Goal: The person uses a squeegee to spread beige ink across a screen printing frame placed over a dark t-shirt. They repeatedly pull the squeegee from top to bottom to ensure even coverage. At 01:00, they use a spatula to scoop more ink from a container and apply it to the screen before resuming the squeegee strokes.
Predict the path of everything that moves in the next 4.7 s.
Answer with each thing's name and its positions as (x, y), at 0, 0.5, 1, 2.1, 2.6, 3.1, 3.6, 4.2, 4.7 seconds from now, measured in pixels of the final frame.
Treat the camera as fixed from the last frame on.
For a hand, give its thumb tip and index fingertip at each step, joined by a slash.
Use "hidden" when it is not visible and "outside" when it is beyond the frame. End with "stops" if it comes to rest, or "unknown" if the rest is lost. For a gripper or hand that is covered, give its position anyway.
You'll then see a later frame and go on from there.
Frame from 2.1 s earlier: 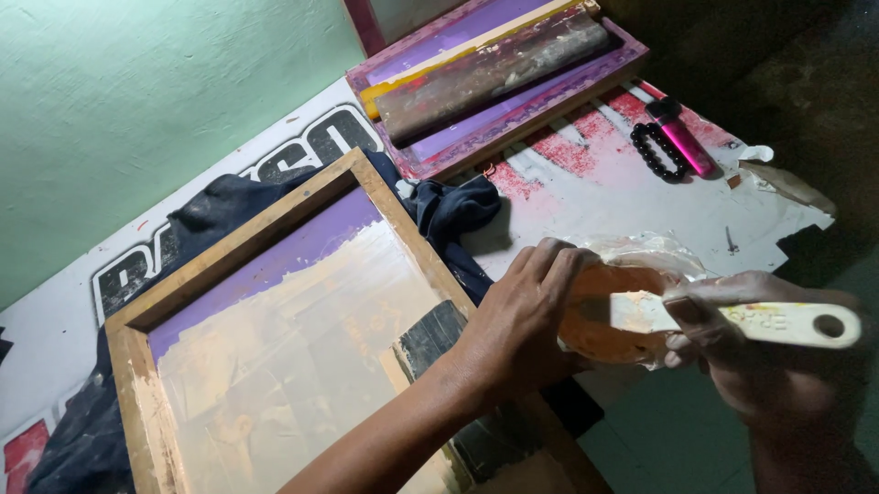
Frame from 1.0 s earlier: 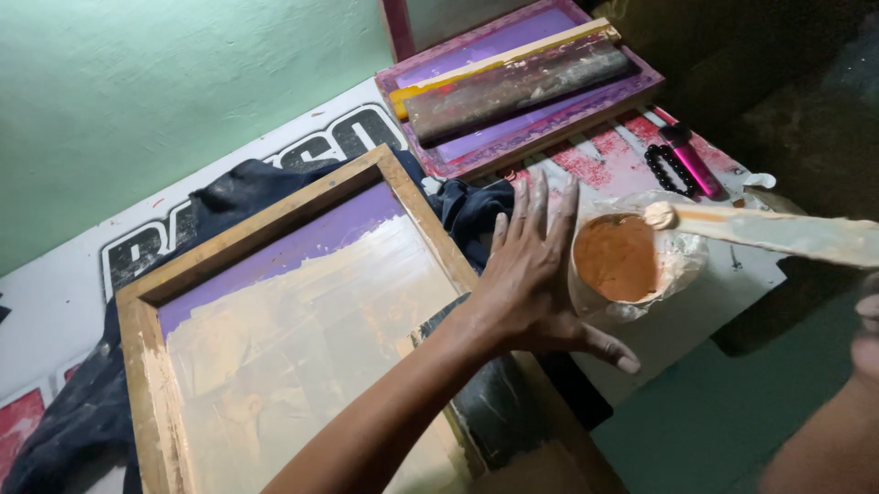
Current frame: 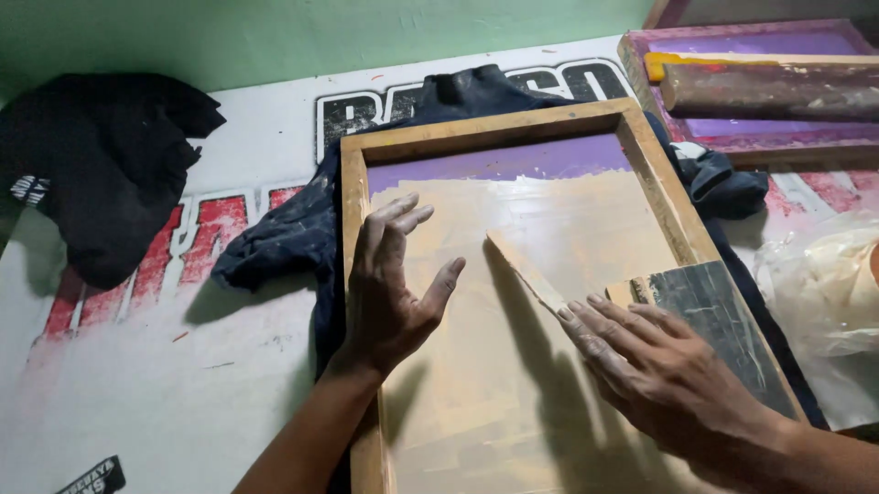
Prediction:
white ink spatula: (552, 298) (558, 355) (544, 286) (570, 324) (562, 315) (682, 252) (692, 229) (502, 283) (500, 299)
left hand: (456, 256)/(428, 208) (460, 256)/(436, 208) (460, 255)/(438, 210) (499, 293)/(472, 215) (498, 292)/(471, 216) (487, 277)/(465, 209) (487, 281)/(463, 211) (465, 263)/(443, 199) (472, 264)/(446, 198)
right hand: (601, 367)/(570, 319) (592, 446)/(575, 396) (592, 351)/(538, 311) (619, 402)/(578, 356) (605, 390)/(567, 351) (756, 263)/(697, 235) (787, 235)/(735, 221) (552, 351)/(510, 314) (536, 376)/(499, 334)

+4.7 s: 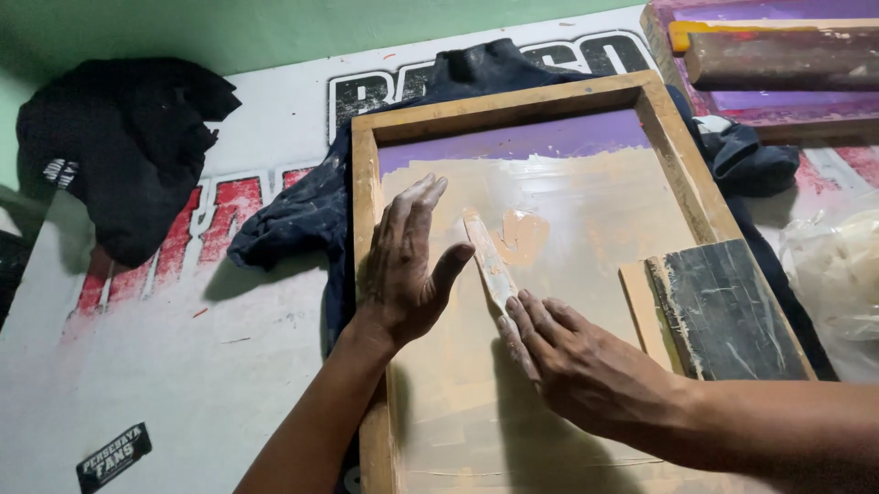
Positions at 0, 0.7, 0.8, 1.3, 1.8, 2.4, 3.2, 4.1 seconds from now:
white ink spatula: (501, 285) (554, 376) (575, 393) (712, 244) (677, 233) (516, 239) (578, 267) (590, 306)
right hand: (539, 363)/(501, 321) (605, 464)/(564, 425) (640, 478)/(591, 432) (820, 211)/(743, 218) (718, 256)/(677, 222) (563, 297)/(522, 263) (615, 345)/(571, 307) (620, 400)/(581, 354)

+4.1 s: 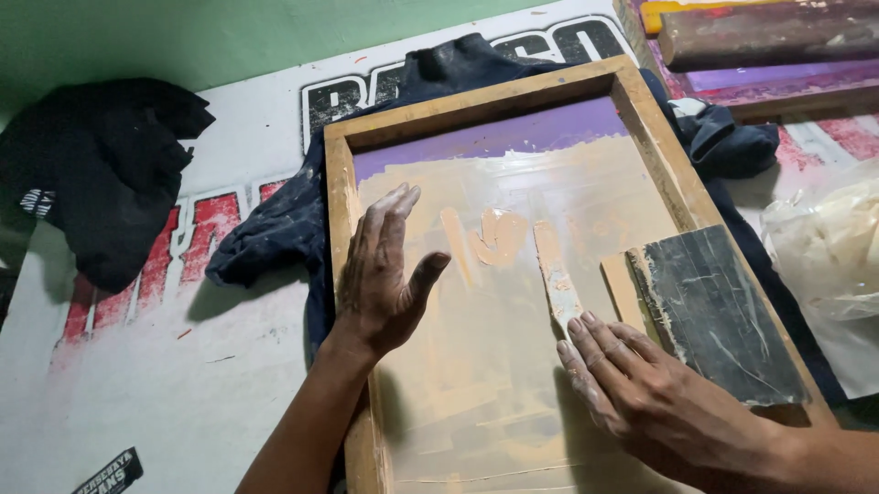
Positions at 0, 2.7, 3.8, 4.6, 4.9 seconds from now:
white ink spatula: (563, 302) outside outside stops
orange ink tub wrapped in a plastic bag: (828, 250) outside (724, 30) stops
short black squeegee: (705, 316) (705, 316) (705, 316) (674, 334) (646, 332)
left hand: (440, 254)/(416, 189) outside (749, 27)/outside (472, 276)/(470, 222) (463, 272)/(453, 216)
right hand: (602, 394)/(561, 349) outside outside (664, 324)/(735, 314) (651, 326)/(680, 284)

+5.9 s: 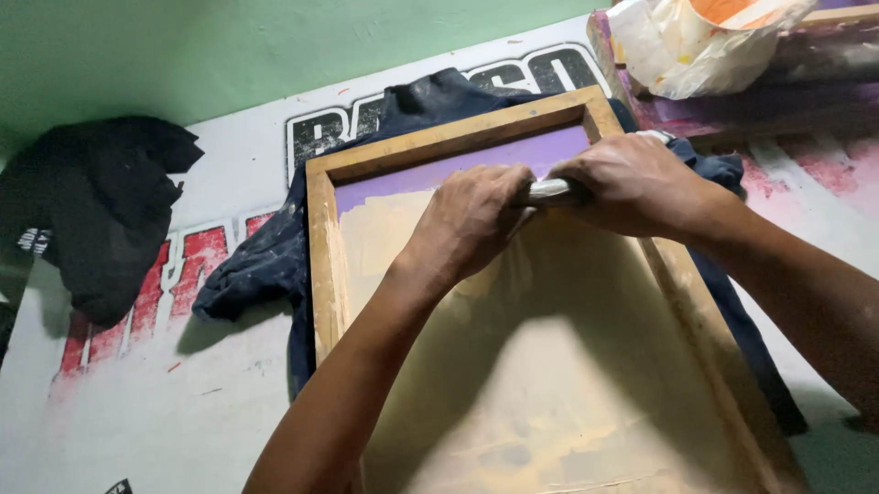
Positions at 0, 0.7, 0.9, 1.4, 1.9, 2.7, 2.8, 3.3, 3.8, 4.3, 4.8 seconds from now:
short black squeegee: (547, 191) (560, 186) (569, 242) (580, 220) (632, 359) (641, 357) (617, 290) (604, 328) (566, 220) (639, 389) (517, 207)
left hand: (529, 213)/(523, 186) (550, 209)/(527, 195) (547, 252)/(541, 252) (570, 232)/(557, 221) (609, 354)/(597, 333) (654, 384)/(600, 344) (620, 318)/(581, 289) (592, 371)/(587, 342) (570, 234)/(535, 220) (664, 426)/(602, 390) (520, 236)/(492, 216)
right hand: (566, 204)/(574, 197) (576, 198)/(572, 190) (585, 241)/(575, 236) (597, 227)/(575, 213) (636, 345)/(611, 327) (648, 359)/(608, 325) (631, 296)/(591, 262) (634, 343)/(596, 318) (562, 235)/(592, 216) (634, 402)/(651, 378) (531, 216)/(549, 215)

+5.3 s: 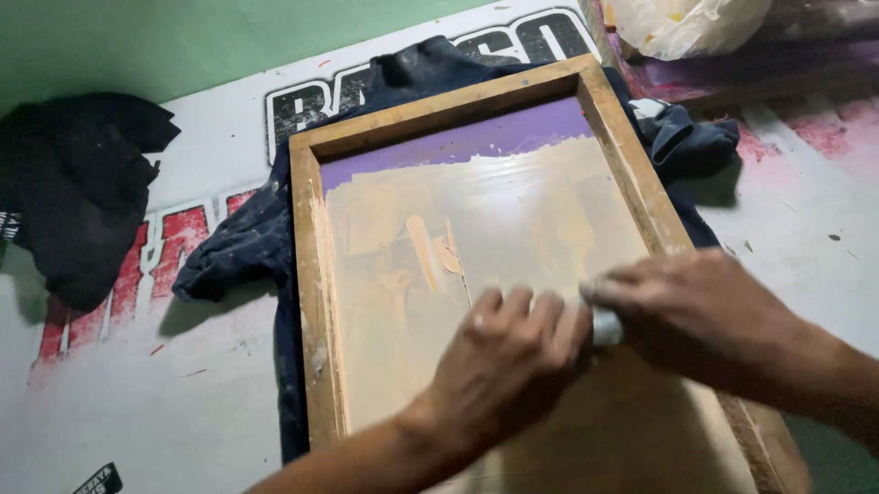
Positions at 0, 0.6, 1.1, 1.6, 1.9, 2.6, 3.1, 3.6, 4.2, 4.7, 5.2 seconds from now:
short black squeegee: (602, 325) (607, 325) (572, 234) (578, 212) (594, 340) (587, 291) (556, 229) (570, 190) (629, 386) (582, 316) (549, 175)
left hand: (606, 341)/(568, 322) (584, 337)/(566, 326) (576, 256)/(540, 243) (560, 240)/(551, 232) (576, 362)/(579, 360) (565, 302)/(561, 298) (536, 261)/(536, 254) (547, 218)/(543, 209) (614, 393)/(597, 393) (572, 346)/(574, 348) (526, 204)/(530, 170)
right hand: (620, 321)/(594, 304) (644, 324)/(588, 296) (587, 232)/(590, 241) (611, 226)/(568, 198) (644, 358)/(595, 315) (605, 294)/(593, 282) (597, 248)/(567, 220) (598, 199)/(571, 200) (653, 381)/(617, 351) (620, 341)/(590, 297) (571, 183)/(577, 177)

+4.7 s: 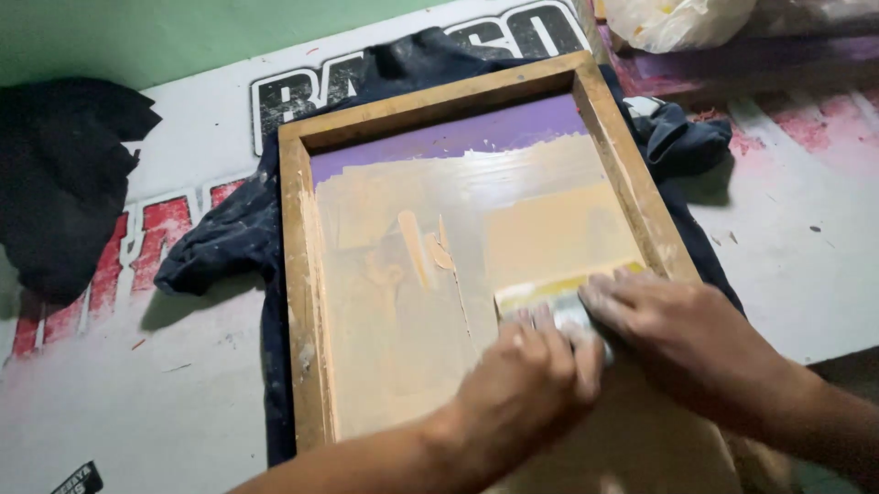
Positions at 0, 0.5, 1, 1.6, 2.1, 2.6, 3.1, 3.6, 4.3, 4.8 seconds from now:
short black squeegee: (577, 310) (543, 168) (555, 197) (576, 227) (595, 264) (591, 326) (484, 179) (555, 380) (570, 214) (565, 260)
left hand: (567, 340)/(569, 341) (521, 197)/(525, 164) (533, 221)/(532, 192) (556, 255)/(552, 238) (571, 284)/(567, 265) (568, 355)/(566, 332) (475, 205)/(470, 182) (541, 386)/(524, 380) (526, 243)/(536, 223) (564, 302)/(565, 268)
right hand: (614, 334)/(584, 291) (566, 177)/(572, 170) (567, 201)/(575, 198) (593, 244)/(566, 208) (628, 257)/(574, 242) (607, 314)/(604, 317) (512, 201)/(522, 195) (590, 360)/(550, 345) (594, 211)/(563, 210) (591, 257)/(565, 250)

